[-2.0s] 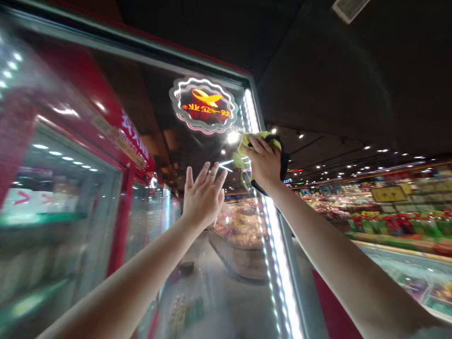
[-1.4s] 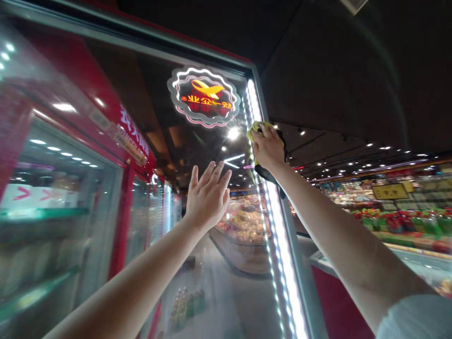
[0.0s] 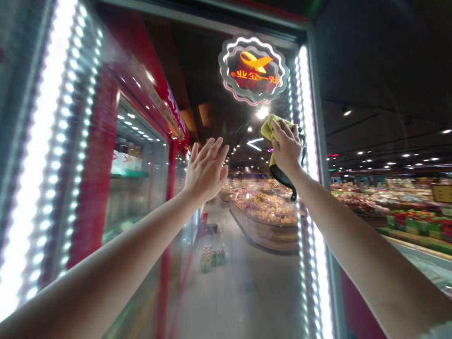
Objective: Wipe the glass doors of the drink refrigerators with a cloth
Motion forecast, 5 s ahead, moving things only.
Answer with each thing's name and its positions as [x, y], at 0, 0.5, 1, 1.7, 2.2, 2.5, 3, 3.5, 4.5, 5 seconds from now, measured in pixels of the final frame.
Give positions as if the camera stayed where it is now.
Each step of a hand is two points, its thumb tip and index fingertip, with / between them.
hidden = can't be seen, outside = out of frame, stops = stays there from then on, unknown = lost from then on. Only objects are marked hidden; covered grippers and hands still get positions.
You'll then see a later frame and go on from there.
yellow and black cleaning cloth: [281, 144] [268, 142] [254, 145] [227, 166] [200, 173] [197, 154] [176, 146] [153, 140] [110, 156] [132, 169]
left hand: [226, 165]/[232, 147] [208, 168]/[214, 147] [200, 174]/[206, 151] [179, 178]/[184, 158] [149, 187]/[154, 166] [129, 194]/[136, 171] [96, 202]/[103, 179] [71, 208]/[85, 187] [12, 192]/[22, 161] [40, 196]/[55, 168]
right hand: [274, 140]/[270, 122] [256, 136]/[252, 121] [238, 141]/[233, 125] [212, 167]/[204, 158] [183, 175]/[173, 169] [177, 148]/[171, 136] [153, 136]/[149, 121] [126, 134]/[122, 119] [76, 162]/[65, 153] [101, 173]/[89, 158]

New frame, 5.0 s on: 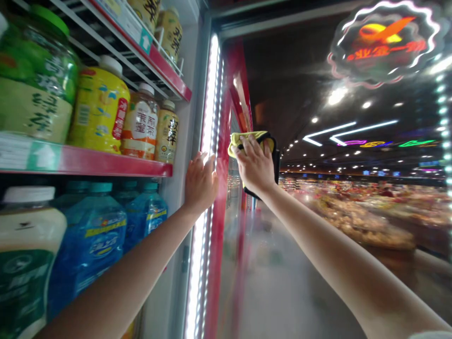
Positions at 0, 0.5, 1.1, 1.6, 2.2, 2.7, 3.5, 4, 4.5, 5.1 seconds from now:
yellow and black cleaning cloth: [255, 156] [286, 170] [306, 163] [339, 161] [408, 158] [433, 170] [436, 151] outside outside outside
left hand: [212, 173]/[215, 156] [238, 171]/[240, 152] [267, 176]/[270, 156] [293, 181]/[294, 159] [313, 183]/[316, 156] [334, 188]/[343, 160] [371, 190]/[391, 165] [374, 195]/[404, 171] [375, 198]/[402, 176] [385, 209]/[398, 190]
right hand: [238, 159]/[230, 149] [270, 171]/[260, 158] [290, 165]/[277, 152] [321, 162]/[309, 148] [383, 151]/[372, 135] [408, 161]/[402, 141] [426, 150]/[395, 134] outside/[437, 164] outside/[448, 171] outside/[444, 184]

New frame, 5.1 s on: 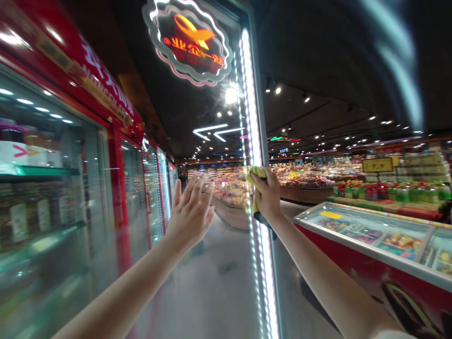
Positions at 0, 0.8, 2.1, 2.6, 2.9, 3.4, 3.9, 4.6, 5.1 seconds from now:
yellow and black cleaning cloth: [261, 188] [245, 172] [205, 189] [176, 197] [137, 191] [100, 199] [63, 197] [22, 216] outside
left hand: [211, 205]/[216, 186] [189, 216]/[196, 193] [95, 231]/[110, 198] [63, 246]/[84, 206] [46, 251]/[72, 209] outside/[6, 228] outside outside outside
right hand: [258, 185]/[250, 174] [242, 167]/[235, 156] [189, 188]/[180, 176] [156, 197]/[143, 183] [110, 199]/[93, 174] [74, 202]/[48, 181] [33, 208]/outside outside outside

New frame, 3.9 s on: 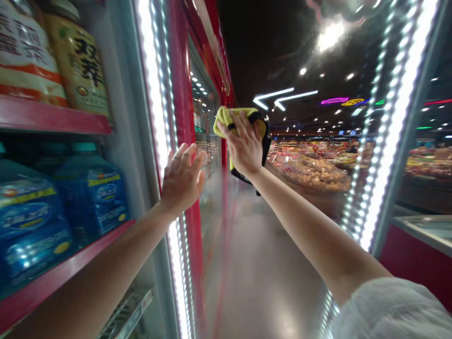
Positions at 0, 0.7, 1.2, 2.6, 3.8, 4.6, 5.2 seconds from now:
yellow and black cleaning cloth: [243, 134] [230, 141] [208, 137] [220, 182] [304, 185] [326, 174] [367, 182]
left hand: [202, 173]/[207, 154] [178, 181]/[184, 164] [161, 183]/[168, 168] [177, 177]/[184, 159] [229, 187]/[234, 164] [261, 192]/[270, 169] [271, 194]/[283, 173]
right hand: [231, 138]/[220, 120] [213, 143]/[199, 130] [191, 143]/[182, 140] [207, 194]/[195, 189] [284, 184]/[279, 167] [308, 173]/[303, 158] [349, 177]/[351, 159]

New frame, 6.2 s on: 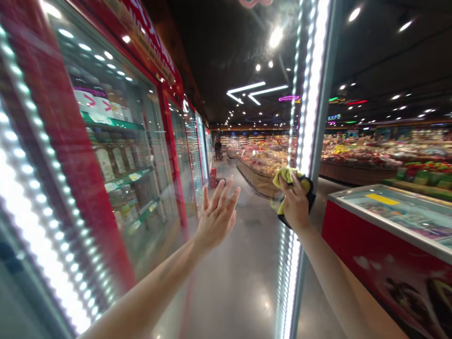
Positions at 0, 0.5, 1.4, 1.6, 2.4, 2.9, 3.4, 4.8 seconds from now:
yellow and black cleaning cloth: [294, 192] [308, 194] [309, 143] [306, 192] [287, 201] [287, 196] [281, 195] [222, 215]
right hand: [289, 190]/[277, 175] [297, 191]/[288, 179] [303, 141]/[295, 126] [296, 195]/[289, 185] [277, 200]/[274, 186] [274, 197]/[271, 183] [268, 195]/[266, 182] [210, 217]/[197, 206]

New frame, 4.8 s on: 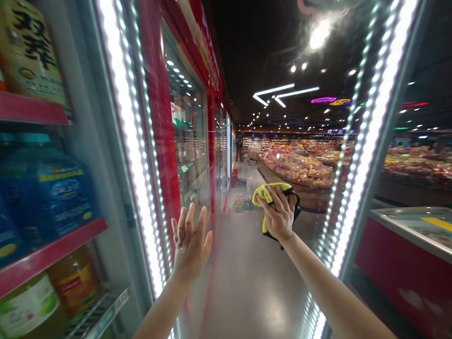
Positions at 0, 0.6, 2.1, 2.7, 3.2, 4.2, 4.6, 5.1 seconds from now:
yellow and black cleaning cloth: [276, 206] [249, 193] [194, 207] [181, 213] [142, 147] [177, 228] [172, 241] [191, 236]
left hand: [208, 230]/[207, 210] [199, 231]/[199, 211] [158, 250]/[155, 229] [137, 258]/[132, 235] [130, 255]/[124, 233] [128, 268]/[133, 243] [141, 272]/[136, 248] [210, 237]/[190, 221]
right hand: [263, 207]/[254, 195] [238, 195]/[231, 181] [181, 219]/[171, 211] [159, 229]/[154, 229] [128, 164]/[103, 150] [164, 244]/[154, 240] [161, 262]/[154, 257] [214, 239]/[210, 233]

